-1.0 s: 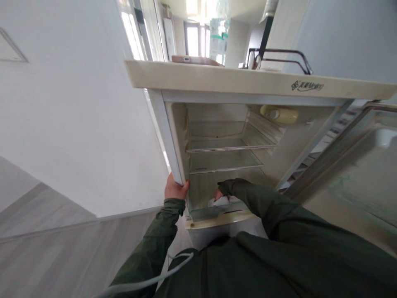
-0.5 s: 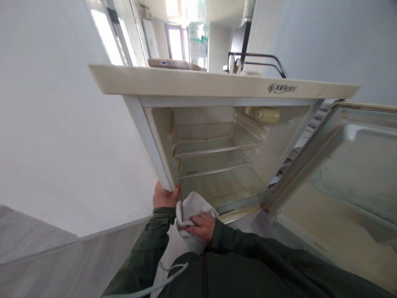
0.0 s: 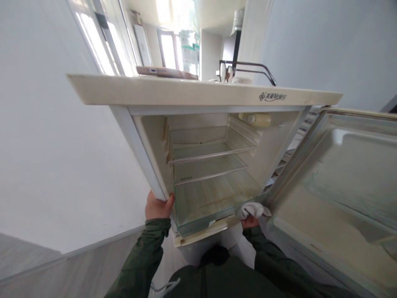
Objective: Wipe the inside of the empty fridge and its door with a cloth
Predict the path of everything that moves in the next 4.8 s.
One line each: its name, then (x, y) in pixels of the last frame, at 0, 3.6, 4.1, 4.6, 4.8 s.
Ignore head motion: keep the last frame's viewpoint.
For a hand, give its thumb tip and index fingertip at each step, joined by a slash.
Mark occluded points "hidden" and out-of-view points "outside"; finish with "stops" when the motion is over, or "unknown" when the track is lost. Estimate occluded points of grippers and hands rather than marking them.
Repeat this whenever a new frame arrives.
white cleaning cloth: (252, 210) (273, 185) (332, 115) (308, 154) (317, 172)
right hand: (241, 215)/(244, 210) (262, 193)/(260, 193) (320, 125)/(312, 124) (310, 169)/(307, 156) (327, 186)/(317, 180)

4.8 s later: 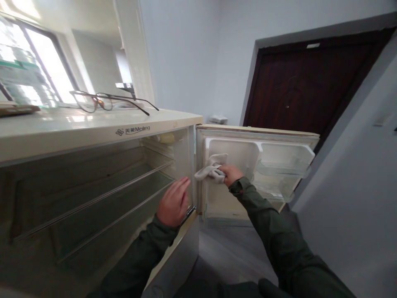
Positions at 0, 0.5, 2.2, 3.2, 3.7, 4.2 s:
white cleaning cloth: (212, 169) (230, 163) (248, 199) (303, 157) (262, 176) (259, 180)
left hand: (185, 193)/(192, 179) (208, 159)/(213, 150) stops
right hand: (218, 176)/(214, 174) (229, 167)/(228, 159) (249, 192)/(240, 192) (306, 169)/(313, 161) (259, 177)/(263, 174) (261, 184)/(256, 179)

